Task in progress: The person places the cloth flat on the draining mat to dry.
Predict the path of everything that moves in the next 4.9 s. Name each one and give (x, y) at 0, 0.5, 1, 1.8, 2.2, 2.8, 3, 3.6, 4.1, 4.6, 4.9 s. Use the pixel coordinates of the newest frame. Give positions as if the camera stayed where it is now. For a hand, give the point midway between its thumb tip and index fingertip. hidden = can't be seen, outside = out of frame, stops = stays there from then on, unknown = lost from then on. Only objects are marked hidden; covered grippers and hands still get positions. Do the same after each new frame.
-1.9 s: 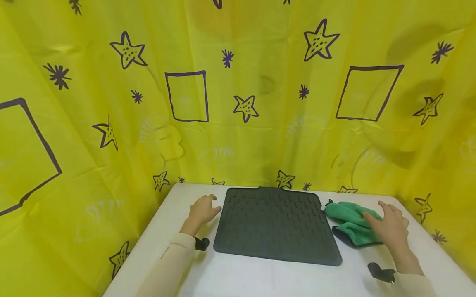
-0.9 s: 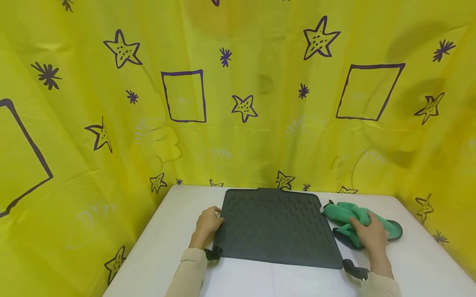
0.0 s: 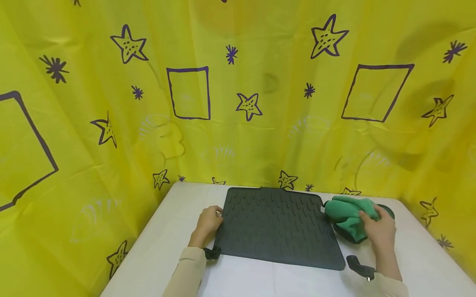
green cloth with black trim: (354, 217) (353, 207) (339, 202) (309, 200) (295, 203) (279, 208) (277, 213) stops
left hand: (225, 216) (225, 215) (225, 215) (225, 215) (224, 215) (224, 216) (224, 215) (225, 215) (229, 212) (258, 223) (263, 231)
right hand: (374, 207) (371, 198) (359, 192) (327, 193) (310, 198) (293, 206) (291, 210) (284, 216) (292, 212) (304, 214) (299, 219)

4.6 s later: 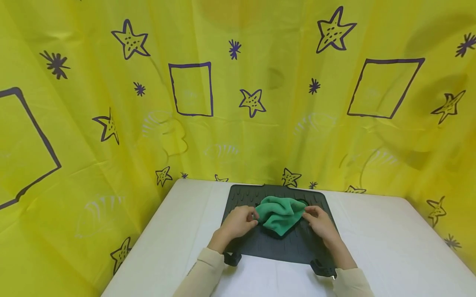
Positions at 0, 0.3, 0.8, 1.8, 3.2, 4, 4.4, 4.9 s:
green cloth with black trim: (280, 214) (280, 214) (282, 212) (286, 208) (282, 215) (279, 224) stops
left hand: (261, 222) (266, 230) (271, 228) (271, 222) (248, 207) (248, 215) (246, 219) (244, 214)
right hand: (308, 212) (302, 217) (285, 234) (325, 211) (330, 226) (319, 228) (323, 231) (322, 229)

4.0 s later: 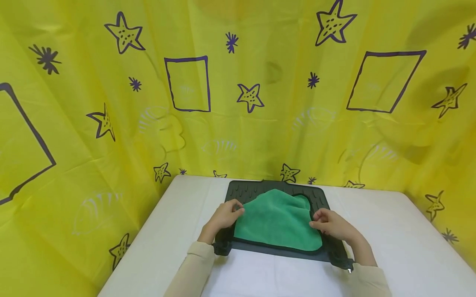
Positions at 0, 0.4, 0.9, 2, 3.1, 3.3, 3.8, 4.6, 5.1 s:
left hand: (247, 211) (244, 215) (242, 210) (262, 197) (256, 182) (256, 181) (249, 191) (250, 181) (246, 193)
right hand: (317, 224) (321, 227) (321, 225) (316, 203) (319, 194) (321, 192) (319, 200) (319, 190) (317, 201)

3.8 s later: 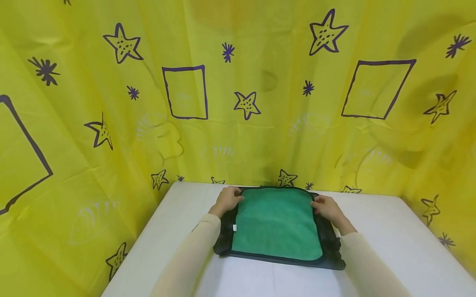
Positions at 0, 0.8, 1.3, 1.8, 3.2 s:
left hand: (247, 196) (247, 187) (244, 199) (241, 206) (239, 223)
right hand: (317, 205) (316, 195) (315, 206) (317, 218) (317, 229)

